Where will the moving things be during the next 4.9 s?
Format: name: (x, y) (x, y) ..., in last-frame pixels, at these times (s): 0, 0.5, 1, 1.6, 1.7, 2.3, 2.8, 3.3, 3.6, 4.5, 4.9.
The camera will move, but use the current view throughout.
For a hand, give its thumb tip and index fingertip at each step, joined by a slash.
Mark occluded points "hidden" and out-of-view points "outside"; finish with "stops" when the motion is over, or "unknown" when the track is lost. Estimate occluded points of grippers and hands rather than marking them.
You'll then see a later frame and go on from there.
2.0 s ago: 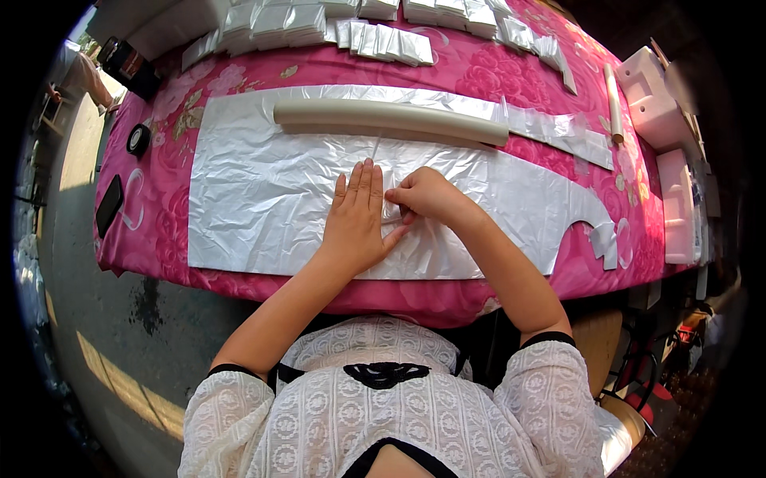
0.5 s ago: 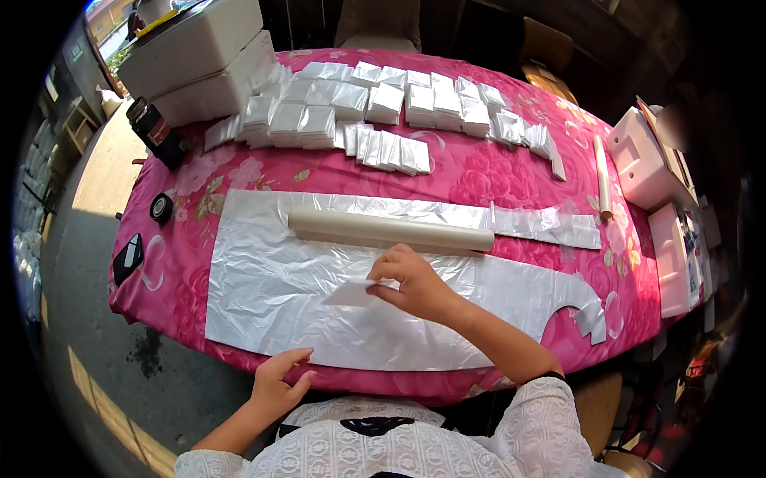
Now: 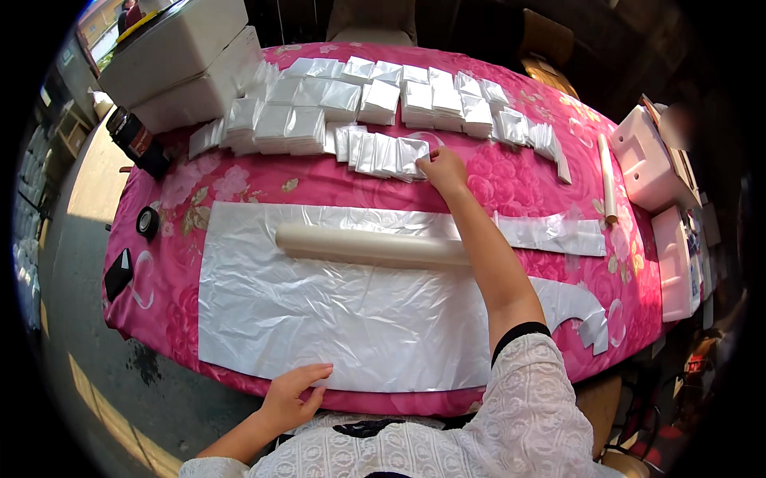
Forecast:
white plastic pipe: (381, 247) (393, 262) (438, 318) (454, 327) (453, 326) (453, 325) (455, 325) (450, 325) (453, 328) (452, 330) (457, 333)
thin white plastic apron: (353, 301) (353, 301) (353, 301) (353, 301) (353, 301) (422, 314) (401, 306) (362, 285) (360, 290) (366, 300) (371, 297)
left hand: (323, 390)/(329, 371) (349, 377)/(358, 354) (440, 363)/(426, 301) (453, 369)/(453, 311) (454, 368)/(455, 311) (455, 367)/(459, 309) (440, 354)/(440, 344) (252, 306)/(252, 301) (285, 311)/(294, 285) (427, 338)/(431, 298) (424, 339)/(428, 298)
right hand: (419, 161)/(431, 159) (451, 301)/(454, 263) (459, 349)/(460, 322) (587, 312)/(602, 296) (529, 320)/(542, 296) (587, 313)/(591, 308) (426, 410)/(428, 396) (436, 412)/(451, 407) (436, 416)/(447, 413) (451, 251)/(450, 276) (543, 212)/(528, 200)

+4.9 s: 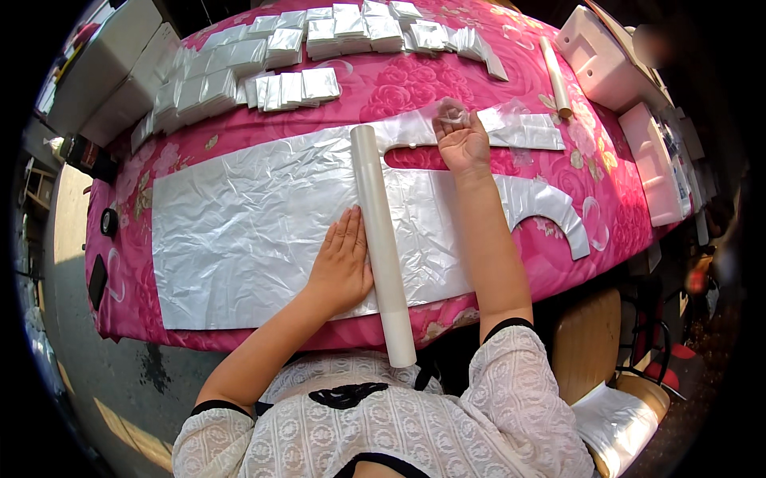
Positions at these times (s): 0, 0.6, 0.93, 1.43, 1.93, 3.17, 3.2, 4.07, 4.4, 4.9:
white plastic pipe: (382, 241) (382, 241) (382, 241) (382, 241) (328, 250) (174, 276) (174, 275) (209, 268) (282, 267) (293, 313)
thin white plastic apron: (299, 227) (291, 231) (296, 222) (283, 229) (295, 215) (212, 241) (211, 241) (257, 194) (312, 205) (322, 265)
left hand: (365, 262)/(359, 217) (372, 261)/(365, 216) (383, 259)/(375, 214) (380, 261)/(365, 215) (258, 267)/(229, 223) (209, 353)/(172, 332) (208, 351)/(170, 332) (217, 376)/(260, 339) (269, 325)/(288, 327) (274, 372)/(301, 365)
right hand: (476, 110)/(456, 101) (414, 12)/(369, 18) (176, 230)/(185, 209) (341, 265)/(322, 235) (298, 306)/(284, 271) (176, 287)/(160, 264) (172, 286)/(156, 264) (181, 235)/(199, 209) (261, 236)/(279, 214) (357, 175)/(354, 181)

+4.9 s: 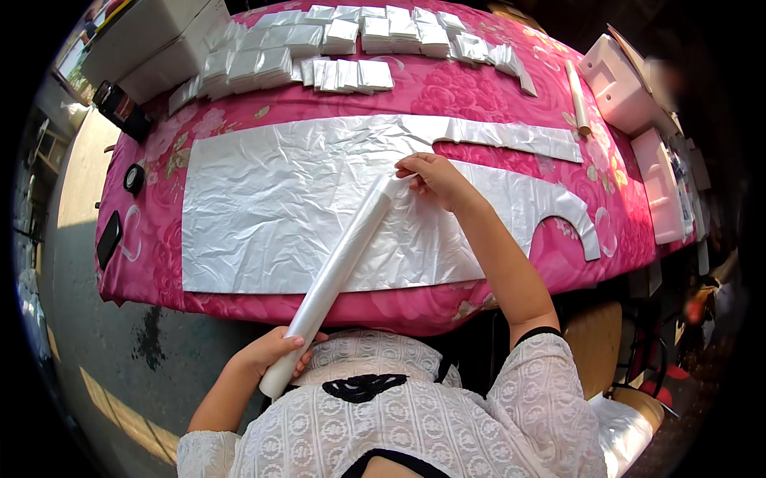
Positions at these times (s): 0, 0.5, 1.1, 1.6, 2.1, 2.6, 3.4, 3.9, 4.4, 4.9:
white plastic pipe: (329, 283) (327, 284) (329, 321) (365, 239) (365, 237) (465, 163) (380, 138) stops
thin white plastic apron: (349, 249) (347, 250) (404, 202) (382, 198) (378, 200) (374, 203) (368, 226) (367, 240) (367, 251) (369, 192)
left hand: (303, 342)/(325, 341) (292, 347)/(321, 340) (255, 360)/(262, 330) (370, 316)/(380, 266) (384, 328)/(387, 269) (385, 323)/(390, 266) (358, 319)/(366, 292) (354, 308)/(352, 290) (351, 252)/(360, 223) (375, 246)/(367, 206)
right hand: (404, 160)/(399, 167) (391, 174)/(393, 182) (452, 127)/(452, 133) (396, 131)/(399, 137) (386, 231)/(378, 201) (476, 183)/(482, 163) (391, 179)/(382, 159) (389, 246)/(367, 233) (388, 237)/(378, 227) (381, 207)/(386, 214)

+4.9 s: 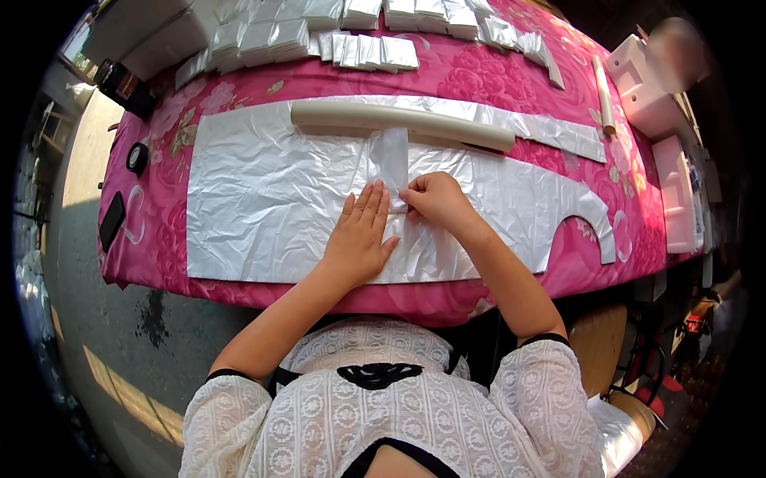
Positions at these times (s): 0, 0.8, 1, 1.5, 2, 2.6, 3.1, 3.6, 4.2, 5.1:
thin white plastic apron: (389, 177) (390, 178) (396, 193) (395, 224) (379, 187) (390, 192) (393, 192) (391, 193) (367, 204) (410, 46)
left hand: (392, 234)/(387, 192) (373, 208)/(383, 181) (376, 216)/(388, 199) (374, 239)/(384, 211) (370, 197)/(337, 164) (387, 212)/(385, 176) (407, 216)/(379, 163) (415, 225)/(378, 162) (326, 325)/(335, 319) (310, 284)/(310, 255)
right hand: (401, 194)/(405, 201) (415, 187)/(395, 170) (415, 199)/(395, 184) (413, 217)/(401, 209) (396, 183)/(406, 194) (398, 180)/(409, 199) (398, 180)/(408, 199) (405, 200)/(413, 198) (321, 232)/(336, 178) (419, 50)/(420, 57)

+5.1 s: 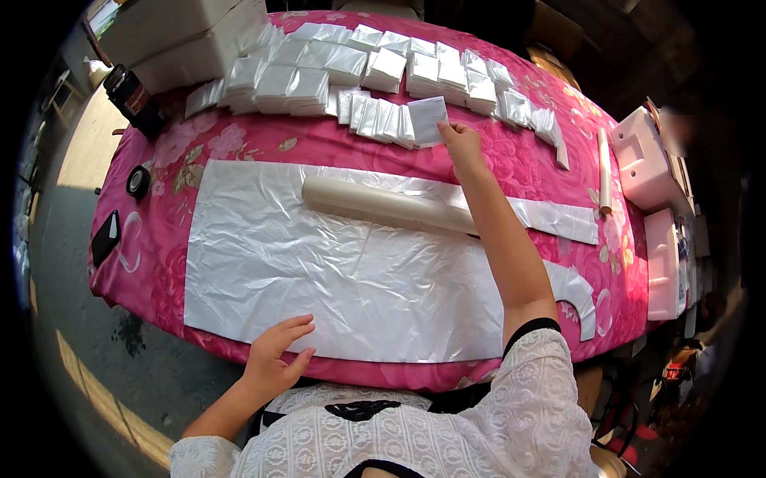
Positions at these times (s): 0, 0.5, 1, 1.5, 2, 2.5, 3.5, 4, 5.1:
white plastic pipe: (405, 209) (403, 212) (415, 309) (440, 308) (443, 307) (443, 307) (441, 304) (441, 304) (448, 304)
thin white plastic apron: (341, 269) (341, 269) (341, 269) (341, 269) (341, 269) (386, 274) (373, 279) (388, 290) (355, 270)
left hand: (308, 354)/(310, 328) (308, 348)/(312, 324) (409, 336)/(409, 279) (439, 326)/(440, 271) (445, 324)/(449, 270) (449, 327)/(449, 272) (418, 326)/(415, 322) (368, 307)/(368, 309) (426, 301)/(432, 265)
right hand: (435, 123)/(434, 129) (453, 232)/(454, 201) (427, 344)/(431, 310) (568, 292)/(575, 277) (477, 303)/(488, 274) (578, 294)/(580, 290) (454, 319)/(455, 313) (592, 305)/(597, 299) (429, 387)/(438, 385)

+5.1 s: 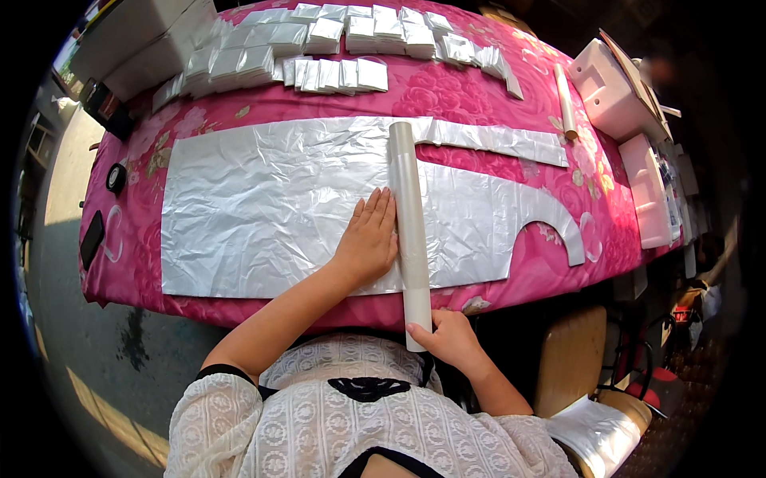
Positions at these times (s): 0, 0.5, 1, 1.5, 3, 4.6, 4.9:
white plastic pipe: (412, 234) (405, 230) (408, 231) (408, 231) (408, 231) (179, 247) (189, 220)
thin white plastic apron: (311, 209) (307, 208) (305, 209) (287, 210) (300, 211) (192, 195) (198, 177)
right hand: (408, 328)/(420, 328) (408, 147)/(401, 169) (576, 112)/(569, 100) (269, 132)/(258, 115) (557, 155)/(578, 146) (146, 224)/(136, 190) (165, 172)/(170, 177)

